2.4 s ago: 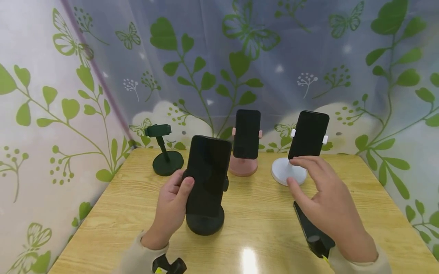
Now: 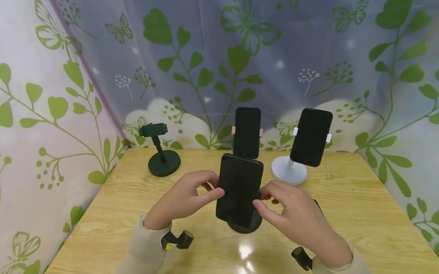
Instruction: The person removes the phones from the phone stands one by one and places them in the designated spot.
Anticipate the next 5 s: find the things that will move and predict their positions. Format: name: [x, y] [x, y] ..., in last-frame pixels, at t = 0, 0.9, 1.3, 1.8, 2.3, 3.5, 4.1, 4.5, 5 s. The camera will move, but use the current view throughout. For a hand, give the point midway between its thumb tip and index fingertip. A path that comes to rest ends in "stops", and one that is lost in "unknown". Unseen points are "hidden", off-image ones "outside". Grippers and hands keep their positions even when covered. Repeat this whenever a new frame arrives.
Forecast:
black phone stand: [245, 228] [239, 230] [237, 232] [237, 232] [232, 229] [233, 226] stops
large black smartphone: [239, 190] [250, 194] [251, 195] [251, 195] [243, 195] [248, 195] [249, 197] [249, 199] [255, 199]
left hand: [224, 188] [234, 198] [234, 196] [235, 197] [237, 197] [243, 200] [251, 198] [246, 201] [242, 200]
right hand: [255, 199] [267, 197] [266, 194] [264, 165] [225, 167] [238, 174] [238, 175] [237, 178] [242, 176]

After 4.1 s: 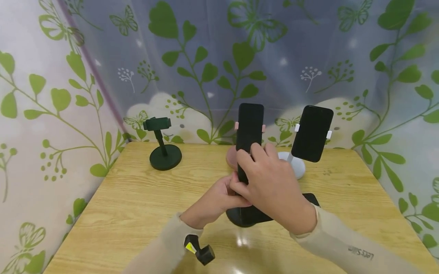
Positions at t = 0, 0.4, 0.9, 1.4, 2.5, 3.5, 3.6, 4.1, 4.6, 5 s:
large black smartphone: [254, 190] [252, 190] [253, 185] [250, 190] [267, 223] hidden [328, 261] [357, 231] [364, 230] [355, 230]
right hand: [243, 169] [242, 171] [247, 170] [248, 172] [242, 169] [302, 196] [314, 194] [344, 193] [338, 194] [325, 193]

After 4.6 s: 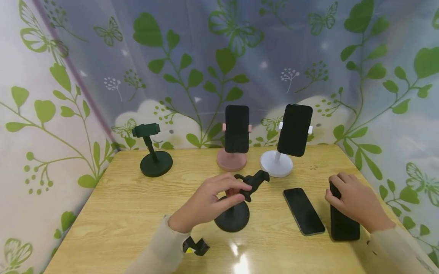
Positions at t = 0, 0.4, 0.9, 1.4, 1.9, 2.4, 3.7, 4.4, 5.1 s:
black phone stand: [233, 210] [232, 211] [232, 211] [232, 211] [232, 210] [233, 212] [232, 205] [206, 183] [197, 153]
large black smartphone: [344, 212] [338, 215] [334, 217] [333, 217] [335, 208] stops
left hand: [245, 191] [245, 192] [245, 192] [245, 192] [245, 192] [244, 191] [231, 181] [204, 161] [190, 133]
right hand: [323, 186] [312, 186] [307, 193] [308, 191] [286, 174] [271, 175] [274, 174] [280, 172] [273, 172]

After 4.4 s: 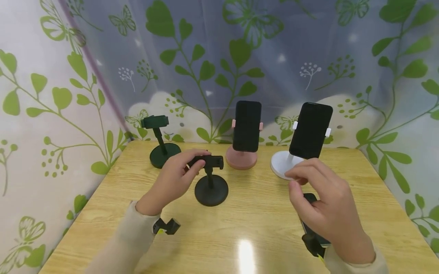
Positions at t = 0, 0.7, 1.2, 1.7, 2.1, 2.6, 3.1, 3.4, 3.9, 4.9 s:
black phone stand: [211, 180] [205, 148] [204, 141] stops
pink phone stand: [241, 155] [241, 155] [241, 155] [241, 155] [241, 155] [241, 155] [241, 155] [241, 155] [240, 156] [238, 180]
black smartphone: [247, 126] [247, 126] [247, 126] [247, 126] [247, 126] [247, 126] [247, 126] [247, 126] [247, 127] [248, 147]
left hand: [209, 158] [199, 128] [196, 130] [205, 148] [215, 154] stops
right hand: [287, 177] [280, 176] [283, 168] [284, 162] [280, 159] [271, 157] [264, 135] [259, 126] [258, 124] [260, 145]

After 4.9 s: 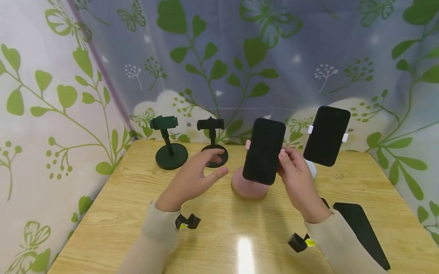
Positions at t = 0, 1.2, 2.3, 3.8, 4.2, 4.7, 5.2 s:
pink phone stand: [250, 184] [230, 217] [228, 215] [231, 222] stops
black smartphone: [264, 151] [255, 205] [251, 206] [253, 205] [251, 206] stops
left hand: [226, 158] [232, 199] [232, 209] [234, 223] [233, 201] [232, 201] [241, 201]
right hand: [275, 149] [269, 197] [262, 193] [260, 220] [259, 194] [250, 161] [234, 167]

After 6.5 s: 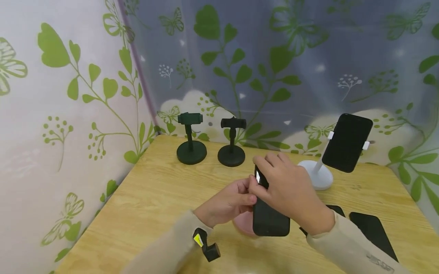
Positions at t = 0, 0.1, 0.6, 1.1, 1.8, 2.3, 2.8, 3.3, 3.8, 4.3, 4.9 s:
pink phone stand: [246, 218] [246, 219] [245, 218] [246, 217] [246, 217] [246, 217] [248, 215] [256, 205] [260, 210] stops
black smartphone: [271, 201] [271, 201] [271, 201] [272, 200] [272, 201] [273, 199] [274, 199] [287, 200] [315, 192] [382, 233] [428, 261]
right hand: [254, 170] [254, 169] [255, 171] [257, 172] [258, 173] [260, 174] [259, 168] [289, 167] [328, 163] unknown

